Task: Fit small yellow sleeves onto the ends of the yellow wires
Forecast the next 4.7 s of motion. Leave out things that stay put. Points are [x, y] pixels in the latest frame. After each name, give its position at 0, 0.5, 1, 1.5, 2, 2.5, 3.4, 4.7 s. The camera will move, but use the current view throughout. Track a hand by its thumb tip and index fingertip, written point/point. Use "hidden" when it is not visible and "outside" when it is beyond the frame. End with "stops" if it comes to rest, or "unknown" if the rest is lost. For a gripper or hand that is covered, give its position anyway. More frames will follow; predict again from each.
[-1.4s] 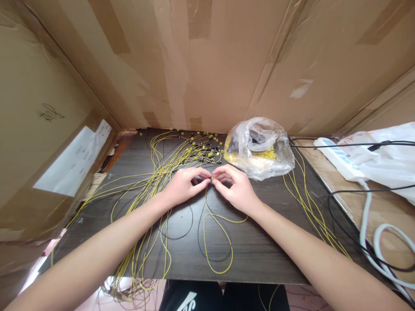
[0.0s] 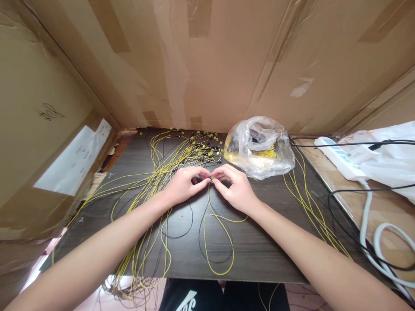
right hand: [213, 179]/[212, 179] [212, 180]/[212, 179] [212, 181]/[214, 180] [212, 181]/[218, 181] [213, 180]/[212, 181] [213, 180]/[213, 182] [213, 180]/[211, 183] [213, 180]/[214, 190]

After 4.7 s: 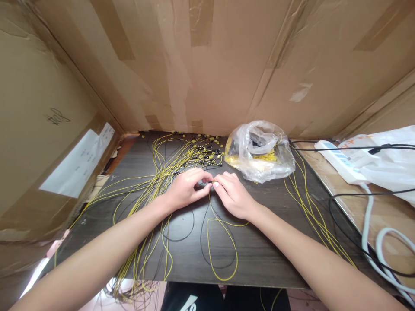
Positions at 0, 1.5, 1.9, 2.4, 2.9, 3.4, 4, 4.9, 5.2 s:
yellow and black wire pair: [218, 219] [210, 239] [209, 239] [209, 239] [209, 228] [218, 219] stops
right hand: [214, 183]/[215, 193] [202, 210]/[189, 202] [201, 213]/[192, 208] [201, 219]/[195, 215] [209, 202]/[209, 202] [215, 184]/[215, 184] [214, 183]/[211, 187] [214, 181]/[214, 190] [214, 182]/[215, 192]

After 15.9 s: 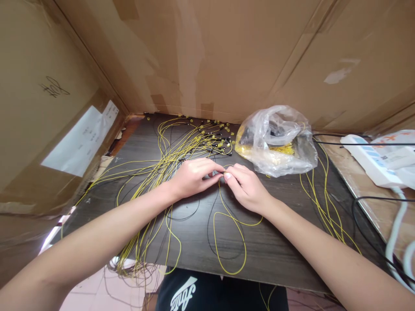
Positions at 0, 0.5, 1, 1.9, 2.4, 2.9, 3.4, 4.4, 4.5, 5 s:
yellow and black wire pair: [228, 214] [230, 211] [227, 151] [281, 4] [317, 245] [370, 244] [362, 204] stops
left hand: [221, 175]/[223, 173] [218, 163]/[218, 159] [182, 108]/[179, 109] [126, 97]/[125, 99] [249, 74]/[247, 77] [304, 111]/[298, 113] [208, 152]/[210, 149] [213, 160]/[213, 159] [213, 160]/[214, 157] [214, 160]/[212, 162]
right hand: [225, 174]/[228, 186] [218, 179]/[221, 177] [241, 162]/[243, 175] unknown

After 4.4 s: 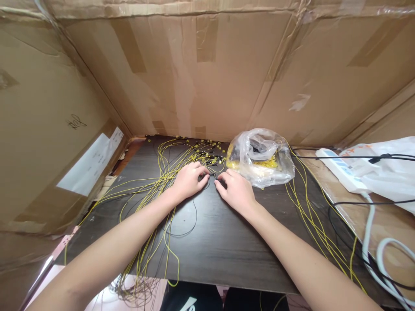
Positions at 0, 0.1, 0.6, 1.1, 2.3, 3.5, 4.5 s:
yellow and black wire pair: [165, 235] [165, 235] [165, 235] [165, 231] [221, 210] [228, 217] [195, 230]
left hand: [207, 176]/[208, 175] [207, 175]/[208, 173] [209, 175]/[207, 177] [211, 176]/[212, 165] [150, 131]/[153, 134] [165, 140]/[165, 142] [213, 172]/[212, 178]
right hand: [217, 181]/[218, 181] [218, 180]/[218, 181] [224, 174]/[219, 170] [218, 175]/[213, 175] [222, 170]/[225, 154] [223, 181]/[219, 157] [215, 182]/[215, 161]

